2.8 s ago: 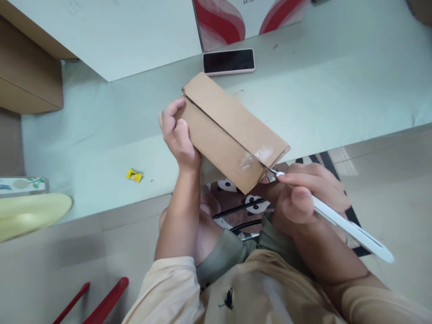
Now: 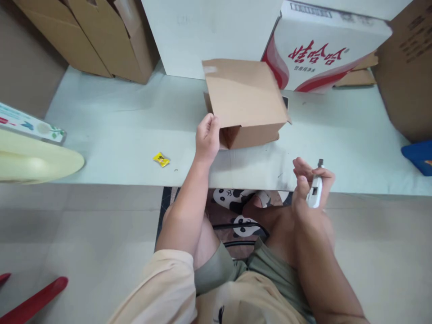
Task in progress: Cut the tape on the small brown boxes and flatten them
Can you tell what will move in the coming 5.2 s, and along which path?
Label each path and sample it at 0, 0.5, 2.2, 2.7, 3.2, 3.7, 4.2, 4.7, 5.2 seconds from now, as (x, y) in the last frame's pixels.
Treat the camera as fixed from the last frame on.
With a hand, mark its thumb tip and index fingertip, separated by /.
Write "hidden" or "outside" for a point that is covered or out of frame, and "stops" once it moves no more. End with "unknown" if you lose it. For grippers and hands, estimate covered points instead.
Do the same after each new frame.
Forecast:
white utility knife: (315, 187) (306, 179) (331, 183) (330, 187) (322, 178) (306, 180) (291, 173) (278, 166) (266, 161)
small brown cardboard box: (244, 103) (252, 120) (235, 150) (250, 189) (245, 169) (240, 132) (245, 110) (274, 150) outside
right hand: (298, 177)/(310, 175) (284, 176)/(302, 166) (323, 168)/(320, 166) (321, 166)/(312, 169) (310, 164)/(308, 163) (298, 167)/(301, 164) (279, 171)/(278, 162) (320, 178)/(313, 191) (429, 118)/outside

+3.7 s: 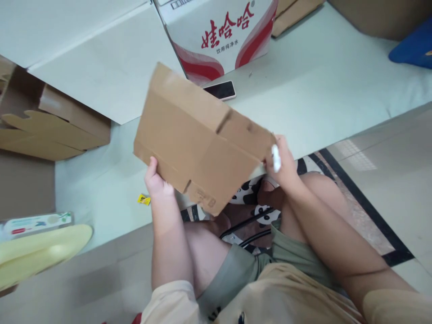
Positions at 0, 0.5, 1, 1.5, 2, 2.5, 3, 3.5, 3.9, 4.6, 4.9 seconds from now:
white utility knife: (276, 157) (260, 156) (247, 156) (236, 155) stops
small brown cardboard box: (203, 140) (199, 116) (239, 140) outside (290, 14) stops
small brown cardboard box: (64, 119) (64, 119) (64, 119) (64, 119) (64, 119) (64, 119) (56, 117) (93, 133) (193, 179) (213, 169) (211, 169)
left hand: (155, 153)/(159, 149) (146, 155)/(155, 148) (161, 149)/(173, 146) (159, 149)/(172, 151) (148, 154)/(159, 157) (122, 171)/(129, 170) (112, 177)/(116, 179) (90, 208)/(95, 208) (87, 178)/(112, 176) (153, 146)/(148, 143) (155, 149)/(159, 145)
right hand: (260, 150)/(264, 144) (246, 162)/(245, 151) (269, 160)/(276, 172) (370, 24)/(381, 23) (255, 125)/(252, 115) (121, 147)/(105, 133) (54, 138)/(47, 124) (111, 148)/(104, 140) (220, 181)/(204, 182) (233, 175)/(234, 161) (240, 178)/(221, 177)

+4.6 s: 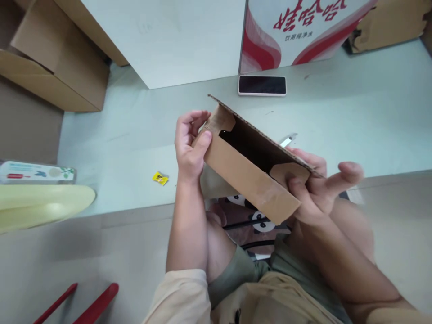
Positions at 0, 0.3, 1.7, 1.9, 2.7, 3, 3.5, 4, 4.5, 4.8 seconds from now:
white utility knife: (287, 142) (287, 142) (287, 142) (287, 142) (287, 142) (282, 149) (329, 157) (307, 202) (295, 214) (300, 222)
small brown cardboard box: (257, 167) (252, 165) (265, 125) (262, 124) (240, 130) (240, 130) (246, 131) (248, 133) (249, 132) (248, 130)
left hand: (210, 121)/(201, 116) (209, 126)/(211, 122) (229, 143)/(227, 165) (232, 153)/(231, 166) (213, 138)/(224, 120) (213, 139)/(225, 120) (223, 139)/(234, 124) (229, 145)/(238, 126) stops
right hand: (290, 180)/(330, 169) (302, 187)/(279, 180) (295, 185)/(306, 150) (287, 177)/(294, 148) (269, 165)/(269, 160) (276, 166)/(276, 159) (332, 172)/(331, 166) (308, 204)/(294, 205) (293, 218)/(279, 217) (281, 224)/(283, 226)

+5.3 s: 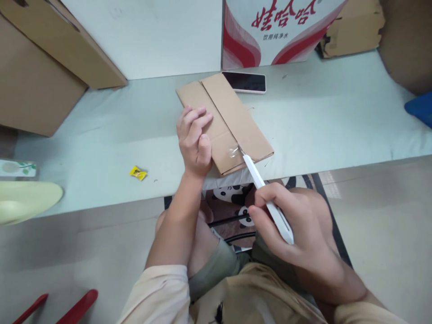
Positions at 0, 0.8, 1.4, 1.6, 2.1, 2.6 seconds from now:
white utility knife: (265, 193) (307, 198) (364, 213) (320, 161) (273, 142) hidden
small brown cardboard box: (226, 123) (237, 129) (238, 133) (228, 134) (215, 129) (239, 134)
left hand: (204, 136)/(213, 117) (221, 140)/(220, 121) (224, 147)/(218, 123) (205, 157)/(205, 129) (192, 152)/(188, 130) (169, 159)/(207, 142)
right hand: (251, 206)/(258, 214) (284, 205)/(287, 216) (350, 224)/(338, 233) (294, 174)/(299, 164) (268, 159)/(266, 147) (269, 171)/(264, 150)

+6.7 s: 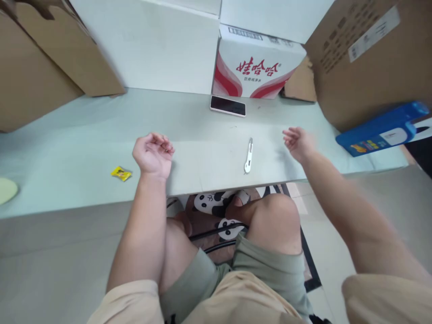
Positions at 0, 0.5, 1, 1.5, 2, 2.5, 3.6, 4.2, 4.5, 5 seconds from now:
white utility knife: (248, 157) (248, 157) (248, 157) (248, 157) (248, 157) (248, 157) (248, 157) (248, 157) (250, 154) (272, 154)
small brown cardboard box: (81, 50) (81, 50) (83, 52) (135, 86) (236, 161) (229, 165) (219, 136) (215, 142) (216, 145) (224, 143)
left hand: (150, 133)/(155, 143) (131, 132)/(138, 146) (107, 132)/(108, 142) (85, 139)/(91, 141) (170, 133)/(196, 132) (199, 140)/(201, 126) unknown
right hand: (297, 122)/(293, 126) (238, 137)/(236, 136) (89, 73)/(59, 41) (151, 100)/(153, 105) (260, 165)/(286, 147) (266, 171)/(256, 164) (246, 173)/(253, 142) (239, 174)/(234, 154) (246, 165)/(246, 158) (277, 159)/(266, 147)

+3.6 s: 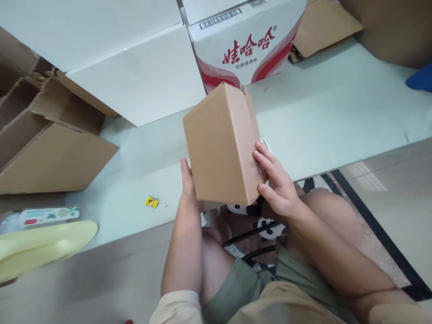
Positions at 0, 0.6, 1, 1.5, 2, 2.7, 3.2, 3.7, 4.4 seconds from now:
white utility knife: (266, 145) (266, 145) (267, 151) (289, 151) (286, 197) (286, 193) (296, 194) (330, 168) (274, 148)
small brown cardboard box: (223, 146) (222, 152) (225, 154) (232, 150) (232, 146) (229, 146) (229, 147) (229, 147) (220, 147)
right hand: (255, 189)/(253, 153) (247, 191)/(234, 172) (264, 166)/(263, 156) (295, 160)/(277, 147) (270, 199)/(261, 197) (267, 191)/(260, 185) (276, 183)/(264, 184) (309, 172)/(302, 155) (255, 179)/(250, 167)

